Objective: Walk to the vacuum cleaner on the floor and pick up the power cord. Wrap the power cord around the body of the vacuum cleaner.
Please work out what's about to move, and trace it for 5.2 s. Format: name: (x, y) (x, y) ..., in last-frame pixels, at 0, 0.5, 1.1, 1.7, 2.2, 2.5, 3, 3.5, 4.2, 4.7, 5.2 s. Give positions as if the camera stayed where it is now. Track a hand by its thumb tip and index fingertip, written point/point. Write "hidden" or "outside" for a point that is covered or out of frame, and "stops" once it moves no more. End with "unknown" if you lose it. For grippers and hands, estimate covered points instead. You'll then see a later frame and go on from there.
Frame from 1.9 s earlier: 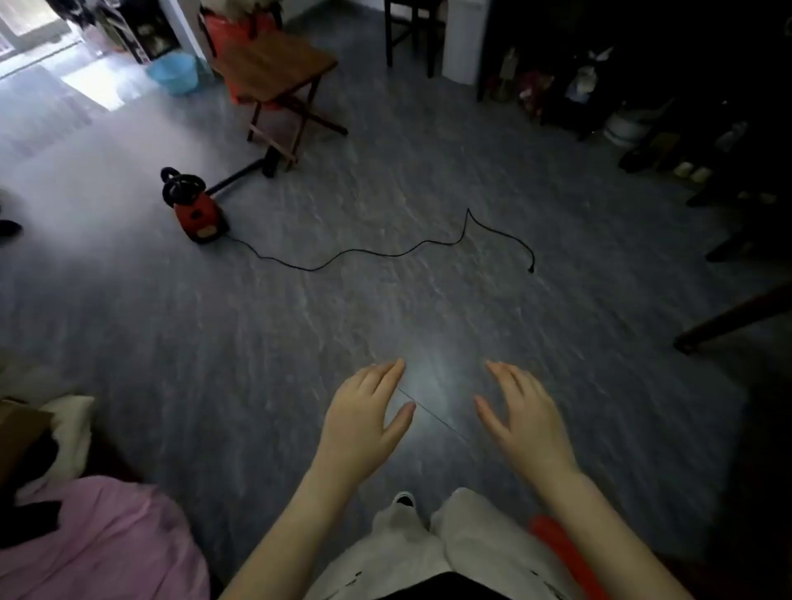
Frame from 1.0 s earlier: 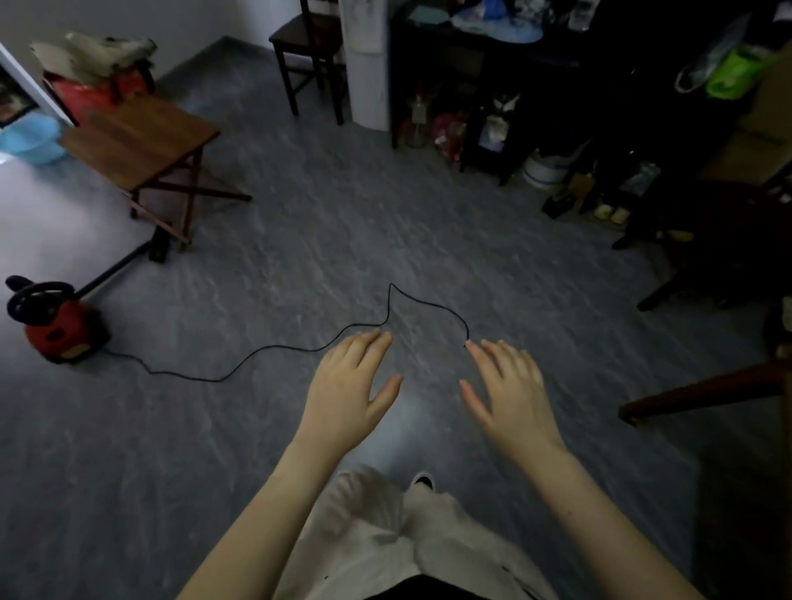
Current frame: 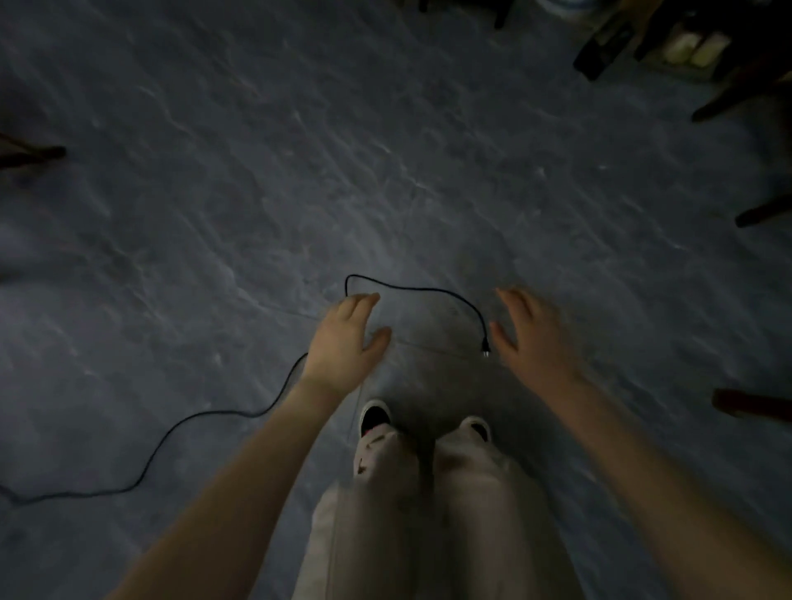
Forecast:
black power cord with plug: (266, 411) (266, 411) (340, 266) (436, 282) (231, 417) outside outside outside outside outside outside
left hand: (386, 331)/(374, 302) (420, 298)/(417, 284) (418, 300)/(411, 284) (411, 254)/(378, 171) unknown
right hand: (491, 320)/(503, 294) (456, 306)/(462, 294) (463, 304)/(466, 305) (584, 277)/(583, 262) unknown

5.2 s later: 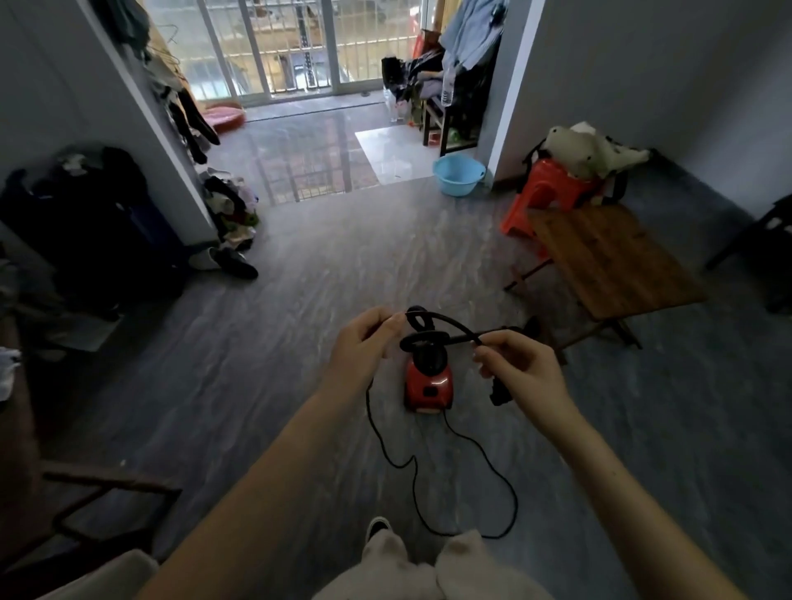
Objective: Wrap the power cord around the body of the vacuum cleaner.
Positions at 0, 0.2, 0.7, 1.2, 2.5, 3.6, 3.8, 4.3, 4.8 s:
black power cord with plug: (394, 461) (406, 478) (476, 483) (418, 448) (413, 419) (418, 416) (415, 403) (415, 398) (413, 393)
left hand: (400, 314)/(400, 338) (429, 324)/(431, 347) (480, 339)/(487, 360) (424, 381)/(428, 389) (407, 374)/(411, 379) (415, 427)/(414, 433) (405, 410)/(410, 414) (410, 395)/(409, 399) (399, 388)/(400, 393)
right hand: (478, 350)/(474, 346) (511, 352)/(504, 348) (553, 359)/(544, 360) (459, 388)/(457, 389) (421, 398)/(414, 399) (438, 385)/(434, 381) stops

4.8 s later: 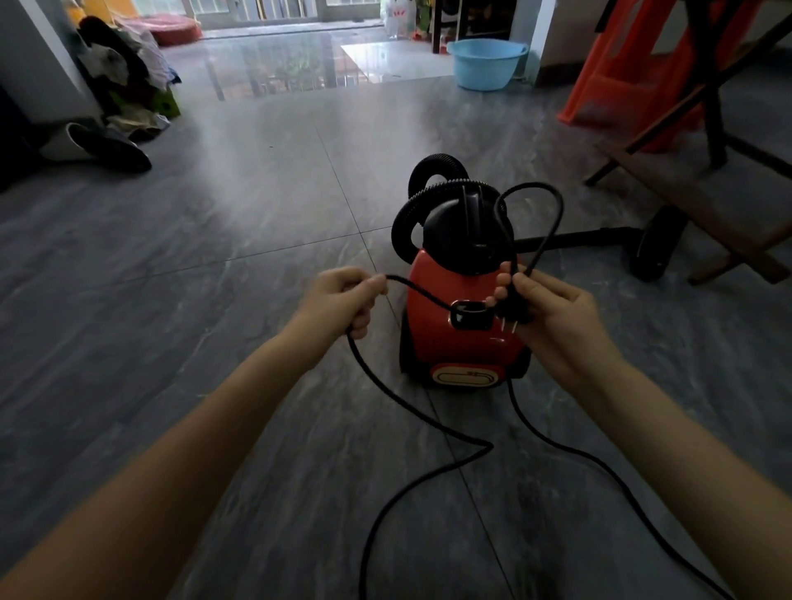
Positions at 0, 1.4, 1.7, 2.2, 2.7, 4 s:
black power cord with plug: (427, 296) (438, 325) (441, 317) (438, 304) (453, 325) (446, 317)
left hand: (382, 277)/(385, 297) (421, 277)/(418, 283) (438, 290)/(421, 262) (404, 265)/(393, 259) (433, 279)/(423, 280) (441, 307)/(442, 325)
right hand: (512, 280)/(497, 270) (470, 315)/(452, 305) (454, 331)/(432, 317) (457, 337)/(434, 326) (431, 332)/(430, 326) (457, 306)/(451, 345)

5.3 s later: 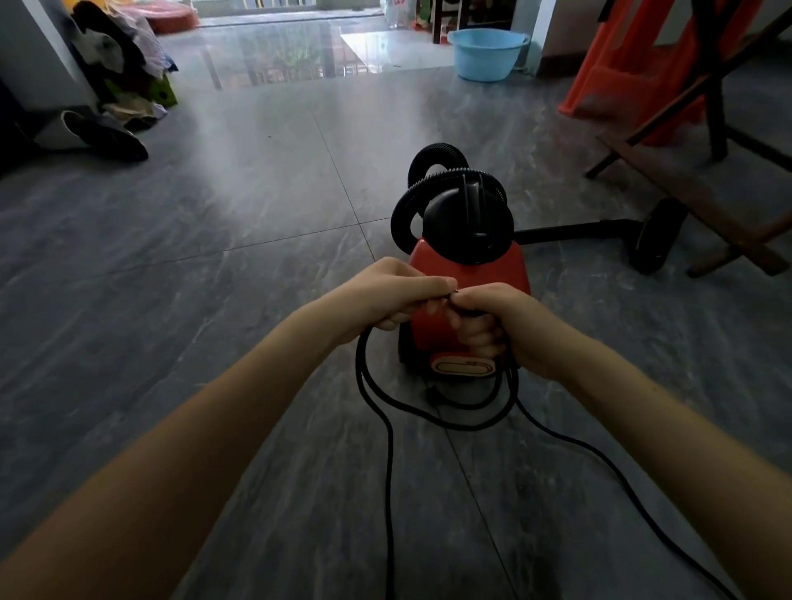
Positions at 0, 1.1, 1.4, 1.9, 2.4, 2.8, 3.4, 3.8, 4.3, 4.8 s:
black power cord with plug: (445, 423) (431, 413) (413, 410) (440, 443) (428, 439) (420, 452) (429, 439) (433, 430) (440, 442) (423, 419)
left hand: (460, 282)/(434, 311) (406, 263)/(410, 300) (396, 268)/(389, 303) (449, 307)/(434, 338) (433, 329)/(416, 353) (426, 329)/(392, 351) (414, 328)/(386, 364) (422, 314)/(381, 336) (440, 316)/(423, 345) (396, 286)/(371, 319)
right hand: (448, 299)/(450, 330) (504, 285)/(505, 318) (486, 308)/(466, 342) (463, 310)/(454, 343) (469, 317)/(474, 348) (467, 353)/(443, 365) (458, 345)/(458, 346) (462, 342)/(467, 353) (458, 316)/(462, 338) (466, 325)/(470, 350)

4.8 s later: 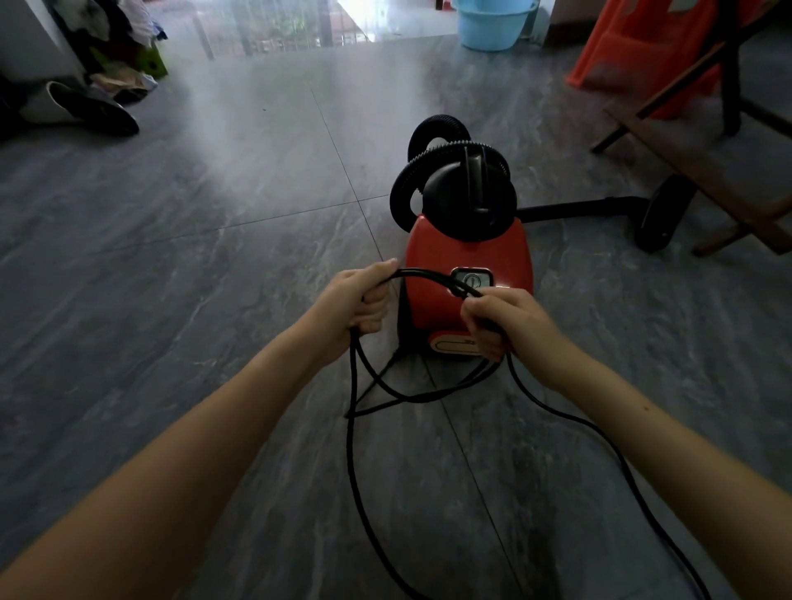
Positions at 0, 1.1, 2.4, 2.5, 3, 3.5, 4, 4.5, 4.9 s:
black power cord with plug: (421, 397) (422, 434) (410, 388) (406, 387) (415, 415) (400, 406) (375, 412) (387, 373) (398, 369)
left hand: (394, 263)/(368, 297) (446, 323)/(418, 348) (378, 308)/(363, 304) (398, 327)/(388, 326) (391, 340)/(400, 322) (401, 319)/(395, 320) (387, 319)/(382, 318) (355, 250)/(360, 258) (374, 260)/(370, 278)
right hand: (465, 303)/(469, 329) (438, 327)/(439, 349) (477, 286)/(465, 314) (477, 284)/(466, 312) (478, 303)/(472, 331) (459, 322)/(452, 335) (415, 364)/(425, 341) (446, 321)/(448, 329) (457, 287)/(470, 307)

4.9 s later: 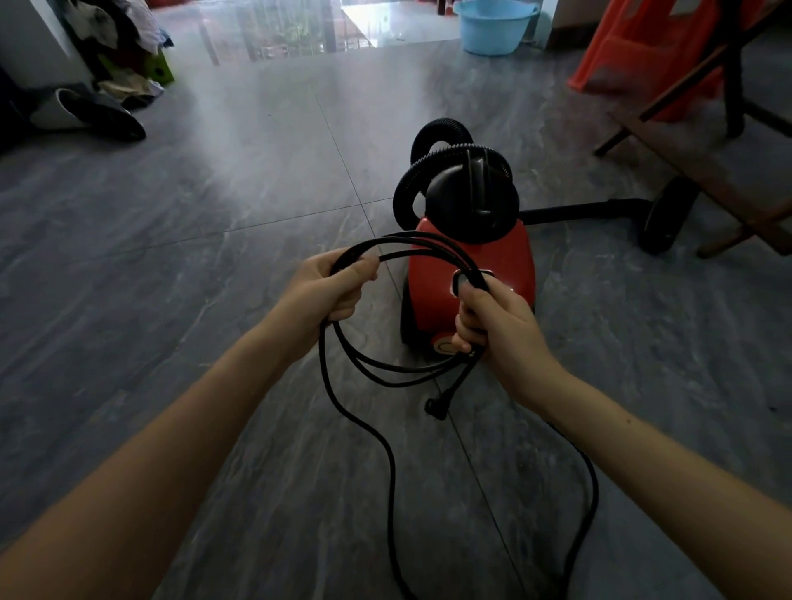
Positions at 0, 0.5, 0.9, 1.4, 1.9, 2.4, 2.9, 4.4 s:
black power cord with plug: (402, 369) (414, 290) (416, 274) (424, 388) (475, 358) (465, 344) (447, 313) (522, 280)
left hand: (378, 261)/(374, 279) (418, 298)/(394, 319) (409, 274)/(398, 295) (420, 295)/(386, 300) (448, 310)/(451, 304) (443, 329)/(453, 327) (456, 347)/(462, 336) (415, 350)/(428, 363)
right hand: (460, 288)/(473, 308) (449, 311)/(460, 341) (447, 310)/(464, 331) (461, 287)/(485, 306) (451, 284)/(460, 274) (442, 298)/(444, 269) (442, 294)/(451, 281) (542, 252)/(545, 249)

